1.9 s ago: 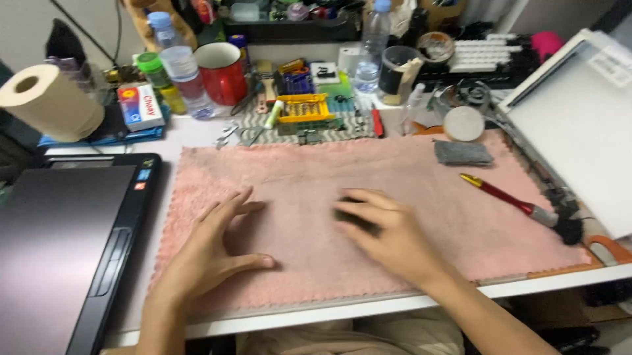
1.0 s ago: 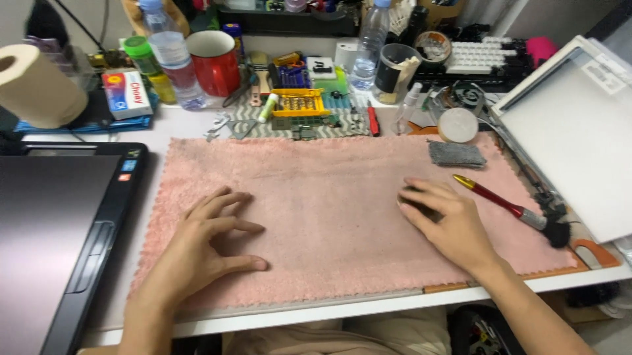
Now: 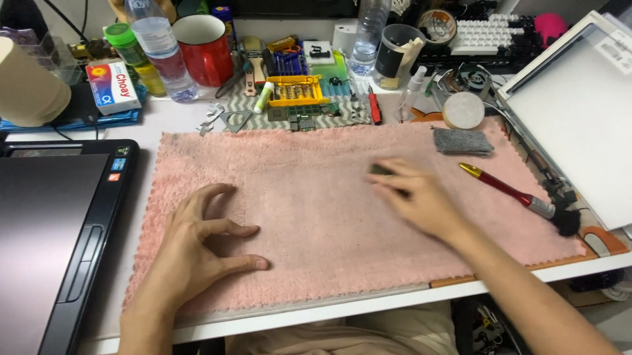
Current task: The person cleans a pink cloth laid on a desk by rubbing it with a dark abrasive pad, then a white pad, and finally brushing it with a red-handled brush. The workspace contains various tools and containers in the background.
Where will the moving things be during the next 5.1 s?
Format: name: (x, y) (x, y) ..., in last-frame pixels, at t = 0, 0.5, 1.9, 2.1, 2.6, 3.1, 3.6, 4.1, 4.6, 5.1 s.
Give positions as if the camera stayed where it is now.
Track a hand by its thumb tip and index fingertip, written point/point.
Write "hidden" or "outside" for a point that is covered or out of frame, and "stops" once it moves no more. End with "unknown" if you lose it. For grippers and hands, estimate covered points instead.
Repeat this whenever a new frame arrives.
dark round abrasive pad: (387, 178) (328, 180) (266, 240) (266, 251) (269, 286) (283, 182) (273, 191) (286, 269) (302, 188) (287, 190)
left hand: (264, 271)/(258, 236) (268, 270)/(245, 205) (269, 265)/(253, 184) (265, 229)/(257, 188) (263, 221)/(253, 184) (254, 214)/(241, 180) (259, 212)/(258, 177) (256, 210)/(260, 179) (240, 210)/(246, 183) (264, 212)/(262, 184)
right hand: (375, 187)/(360, 179) (314, 190)/(305, 175) (275, 262)/(242, 244) (269, 275)/(246, 258) (266, 315)/(246, 291) (271, 196)/(261, 178) (271, 214)/(257, 190) (278, 309)/(260, 266) (290, 202)/(284, 173) (287, 205)/(272, 192)

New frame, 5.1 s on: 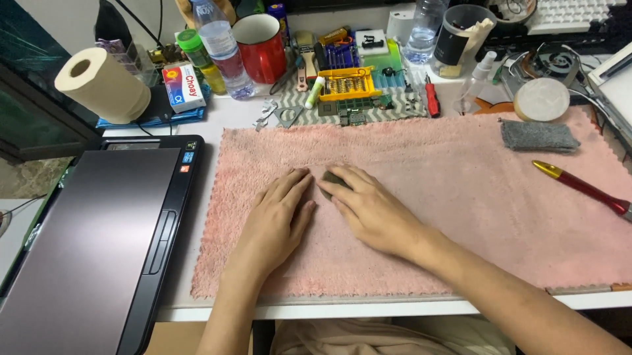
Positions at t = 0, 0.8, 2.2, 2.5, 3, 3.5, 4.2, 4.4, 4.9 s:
dark round abrasive pad: (337, 185) (364, 252) (375, 180) (389, 223) (386, 170) (401, 208) (430, 220) (428, 168) (448, 233)
left hand: (314, 206)/(312, 179) (336, 211)/(344, 183) (341, 204)/(340, 179) (343, 204)/(340, 181) (362, 228)/(340, 176) stops
right hand: (336, 201)/(322, 186) (355, 245)/(342, 216) (364, 193)/(351, 170) (380, 247)/(365, 218) (375, 186)/(367, 162) (406, 232)/(385, 197) (429, 239)/(414, 213) (420, 182)/(408, 160) (461, 264)/(430, 227)

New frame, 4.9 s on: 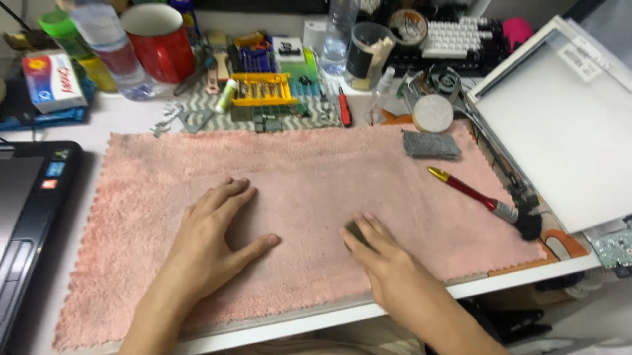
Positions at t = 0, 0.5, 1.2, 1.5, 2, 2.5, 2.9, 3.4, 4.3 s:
dark round abrasive pad: (359, 237) (347, 179) (184, 200) (261, 199) (389, 203) (243, 202) (232, 211) (255, 207) (209, 233)
left hand: (275, 243)/(254, 188) (226, 202)/(221, 193) (200, 243)/(157, 179) (207, 239)/(187, 189) (204, 239)/(202, 207) (232, 250)/(212, 193) (230, 255)/(212, 194) (226, 255)/(210, 193) (222, 293)/(215, 204)
right hand: (372, 266)/(343, 232) (342, 188)/(332, 165) (187, 216)/(171, 204) (262, 212)/(246, 203) (389, 227)/(370, 208) (242, 226)/(222, 210) (249, 230)/(219, 219) (247, 231)/(229, 224) (200, 261)/(188, 245)

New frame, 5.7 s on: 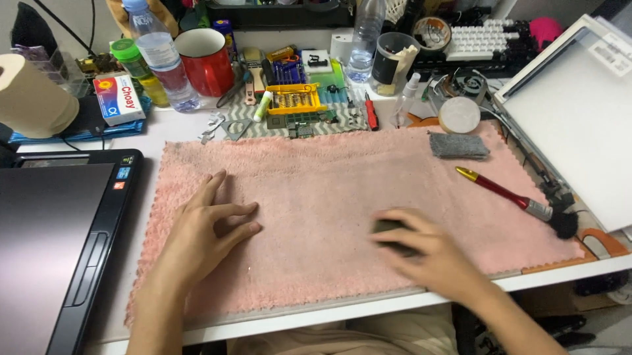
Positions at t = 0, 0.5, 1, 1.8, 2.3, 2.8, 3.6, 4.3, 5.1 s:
dark round abrasive pad: (394, 237) (344, 242) (375, 242) (471, 180) stops
folded grey cloth pad: (458, 146) (458, 146) (458, 146) (458, 146) (458, 146) (458, 146) (451, 141) (345, 187) (366, 170)
translucent plastic sheet: (335, 229) (335, 229) (335, 229) (334, 216) (346, 202) (352, 207) (339, 212) (339, 223) (339, 223)
left hand: (258, 230)/(257, 208) (258, 230)/(254, 208) (254, 227)/(252, 201) (249, 201)/(222, 169) (231, 203)/(237, 188) (235, 206)/(235, 186) (248, 227)/(232, 200) (253, 227)/(232, 201) (255, 233)/(232, 199)
right hand: (384, 254)/(370, 242) (336, 267)/(322, 247) (373, 260)/(357, 254) (463, 174)/(456, 166) (452, 190)/(430, 169) (464, 194)/(435, 175) (454, 160)/(447, 140) (329, 170)/(327, 170) (358, 156)/(360, 155)

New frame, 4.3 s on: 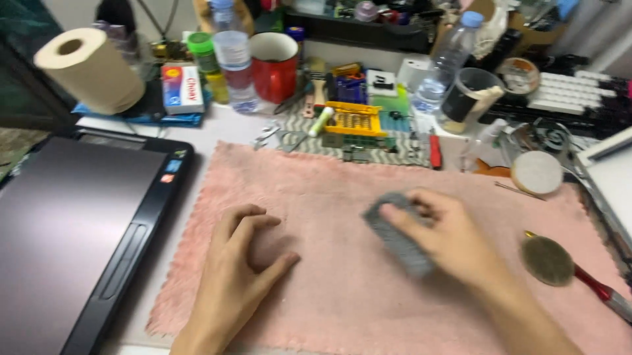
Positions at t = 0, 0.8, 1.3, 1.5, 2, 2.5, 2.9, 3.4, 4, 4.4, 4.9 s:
folded grey cloth pad: (400, 233) (422, 215) (442, 206) (332, 231) (385, 221) (430, 231) (287, 254) (489, 257) (287, 280) (463, 283) (482, 238)
left hand: (293, 257)/(278, 224) (293, 263)/(276, 221) (298, 263)/(274, 215) (310, 292)/(281, 208) (303, 289)/(294, 218) (305, 328)/(295, 218) (299, 336)/(297, 222) (300, 328)/(302, 231) (272, 260)/(302, 236) (299, 255)/(301, 234) (287, 244)/(296, 226)
right hand: (387, 212)/(382, 209) (417, 199)/(418, 197) (431, 185)/(435, 178) (319, 214)/(316, 204) (388, 218)/(383, 227) (425, 213)/(424, 210) (295, 265)/(295, 234) (491, 243)/(495, 254) (290, 278)/(300, 251) (467, 261)/(470, 277) (463, 232)/(463, 219)

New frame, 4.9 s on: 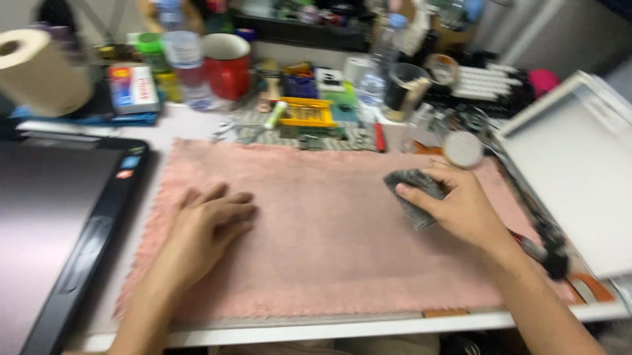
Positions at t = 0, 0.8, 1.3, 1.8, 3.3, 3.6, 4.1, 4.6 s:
folded grey cloth pad: (414, 197) (251, 195) (257, 209) (262, 212) (285, 209) (314, 280) (302, 187) (330, 268)
left hand: (250, 226)/(258, 209) (259, 229)/(233, 169) (257, 228)/(241, 176) (259, 230)/(244, 179) (257, 224)/(252, 186) (256, 224)/(253, 187) (256, 228)/(252, 190) (282, 228)/(280, 215)
right hand: (399, 194)/(400, 185) (248, 202)/(232, 184) (254, 217)/(239, 201) (260, 224)/(241, 207) (283, 217)/(263, 196) (315, 305)/(283, 277) (303, 194)/(282, 176) (328, 305)/(302, 259)

